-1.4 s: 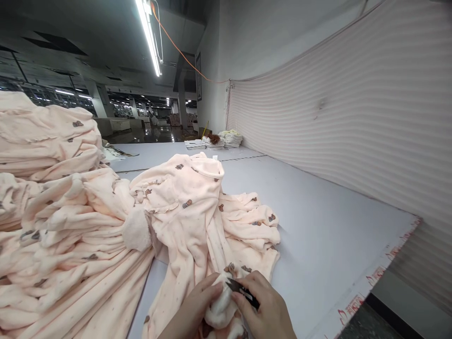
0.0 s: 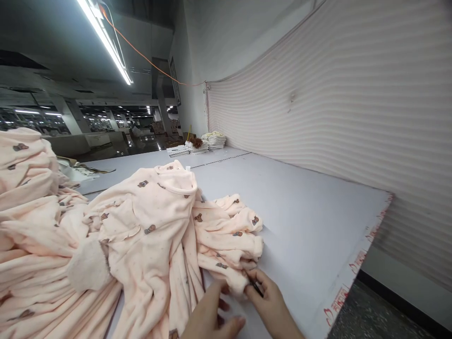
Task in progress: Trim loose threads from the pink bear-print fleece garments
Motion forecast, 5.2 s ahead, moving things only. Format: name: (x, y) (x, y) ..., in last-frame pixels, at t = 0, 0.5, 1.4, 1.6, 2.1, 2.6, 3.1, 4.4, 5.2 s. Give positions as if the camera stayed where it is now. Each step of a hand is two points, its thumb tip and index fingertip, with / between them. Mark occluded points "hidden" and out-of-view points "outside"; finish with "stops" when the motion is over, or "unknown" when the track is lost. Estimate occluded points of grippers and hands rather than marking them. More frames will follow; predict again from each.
black thread snips: (254, 284) (236, 296) (243, 291) (241, 290) (239, 288) (248, 258) (248, 276) (234, 279) (266, 269)
left hand: (237, 323)/(233, 293) (221, 291)/(221, 280) (218, 282)/(223, 287) (218, 278)/(226, 281) (219, 277)/(228, 283) (218, 286)/(219, 298) (220, 284)/(221, 272) (220, 267)/(227, 276) (245, 285)/(244, 278)
right hand: (245, 285)/(241, 287) (235, 301)/(226, 286) (236, 290)/(233, 283) (237, 293)/(229, 280) (235, 290)/(228, 277) (248, 259)/(244, 254) (247, 279)/(242, 273) (233, 282)/(227, 276) (257, 268)/(258, 273)

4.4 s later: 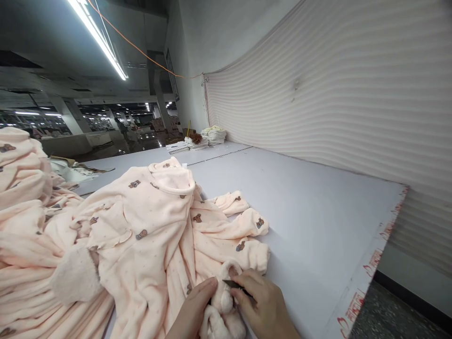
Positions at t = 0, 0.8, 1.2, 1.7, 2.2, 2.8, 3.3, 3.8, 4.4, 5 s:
black thread snips: (237, 287) (273, 276) (266, 286) (255, 277) (249, 286) (273, 231) (276, 270) (270, 295) (260, 297) (258, 304)
pink bear-print fleece garment: (144, 243) (146, 242) (146, 243) (144, 244) (143, 243) (145, 241) (146, 242) (142, 247) (140, 247) (138, 251)
left hand: (220, 276)/(228, 285) (249, 296)/(248, 286) (238, 297)/(236, 284) (228, 280)/(238, 279) (228, 280)/(238, 276) (252, 303)/(250, 311) (247, 274)/(242, 280) (241, 300)/(234, 286) (228, 302)/(235, 294) (236, 308)/(242, 296)
right hand: (236, 291)/(229, 285) (262, 275)/(264, 281) (265, 291)/(259, 271) (249, 280)/(246, 271) (245, 290)/(235, 282) (266, 231)/(265, 228) (264, 268)/(266, 261) (264, 290)/(258, 286) (254, 301)/(244, 285) (256, 306)/(245, 291)

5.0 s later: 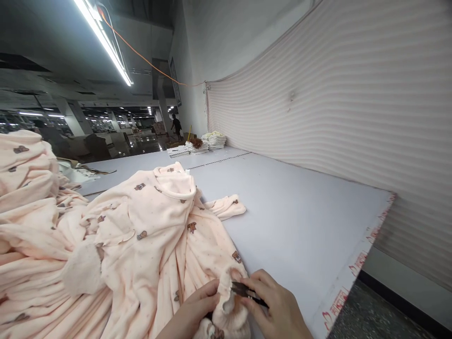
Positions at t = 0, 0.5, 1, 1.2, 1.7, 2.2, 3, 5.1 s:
black thread snips: (248, 293) (240, 310) (284, 314) (290, 331) (258, 289) (260, 293) (258, 305) (227, 238)
pink bear-print fleece garment: (144, 244) (142, 244) (144, 243) (145, 243) (145, 244) (142, 245) (142, 246) (131, 255)
left hand: (228, 294)/(234, 286) (224, 293)/(231, 284) (225, 293)/(225, 292) (226, 290)/(228, 285) (233, 302)/(237, 294) (233, 294)/(236, 274) (229, 286)/(235, 282) (181, 279)/(178, 264)
right hand: (245, 294)/(237, 282) (230, 308)/(229, 307) (273, 324)/outside outside (249, 286)/(249, 289) (256, 291)/(261, 293) (262, 309)/(252, 301) (209, 241)/(215, 244)

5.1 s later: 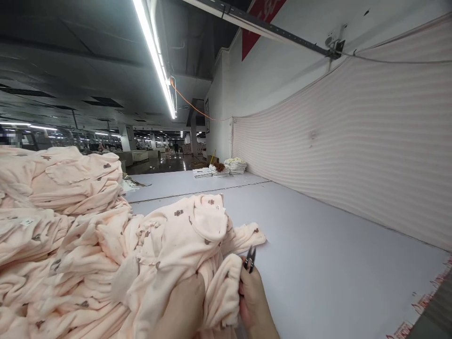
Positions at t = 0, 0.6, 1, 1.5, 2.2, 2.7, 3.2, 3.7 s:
black thread snips: (249, 261) (198, 255) (222, 272) (206, 296) (218, 301) (222, 288) (224, 282) (258, 307)
pink bear-print fleece garment: (177, 259) (163, 251) (163, 257) (163, 259) (167, 260) (166, 258) (169, 254) (175, 258)
left hand: (208, 291)/(205, 277) (172, 281)/(180, 262) (176, 291)/(185, 272) unknown
right hand: (235, 260)/(238, 264) (188, 257)/(180, 259) (201, 268)/(199, 272) (201, 291)/(195, 285) (210, 293)/(206, 279) (218, 281)/(213, 273) (217, 277)/(214, 272) (245, 298)/(241, 300)

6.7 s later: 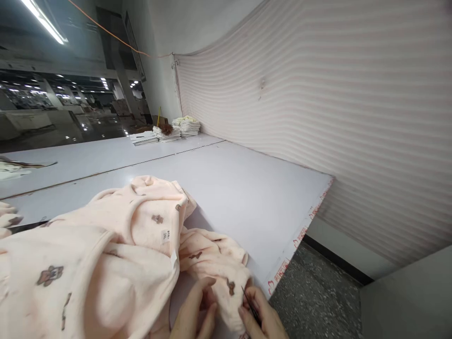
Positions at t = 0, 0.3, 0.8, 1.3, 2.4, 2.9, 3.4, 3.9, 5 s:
black thread snips: hidden (253, 324) (236, 316) (235, 321) (238, 309) (235, 326) (236, 323) (251, 273) (228, 295)
pink bear-print fleece garment with size label: (166, 231) (164, 233) (161, 234) (161, 237) (161, 238) (160, 239) (161, 238) (162, 236) (156, 238)
left hand: (218, 306)/(219, 289) (215, 313)/(215, 297) (207, 319)/(208, 299) (209, 324)/(211, 300) (207, 316)/(222, 312) (203, 324)/(220, 309) (207, 325)/(220, 318) outside (190, 338)/(204, 321)

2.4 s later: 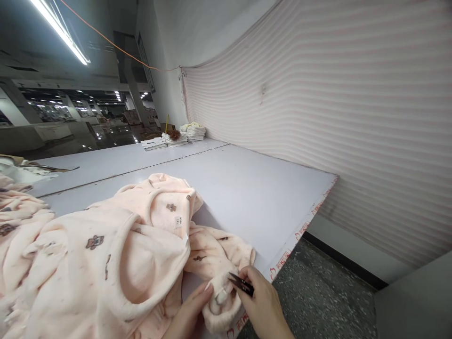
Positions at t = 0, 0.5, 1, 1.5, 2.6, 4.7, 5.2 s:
black thread snips: (242, 284) (238, 294) (239, 293) (254, 257) (233, 271) (164, 300) (179, 312)
pink bear-print fleece garment: (86, 269) (86, 269) (86, 269) (86, 269) (86, 269) (121, 309) (103, 321)
left hand: (215, 283)/(228, 283) (211, 289)/(226, 280) (215, 290)/(226, 287) (228, 325)/(227, 313) (201, 302)/(212, 290) outside unknown
right hand: (241, 286)/(239, 282) (232, 294)/(226, 287) (234, 288)/(230, 286) (248, 260)/(246, 263) (229, 272)/(229, 272) (143, 311)/(152, 284) unknown

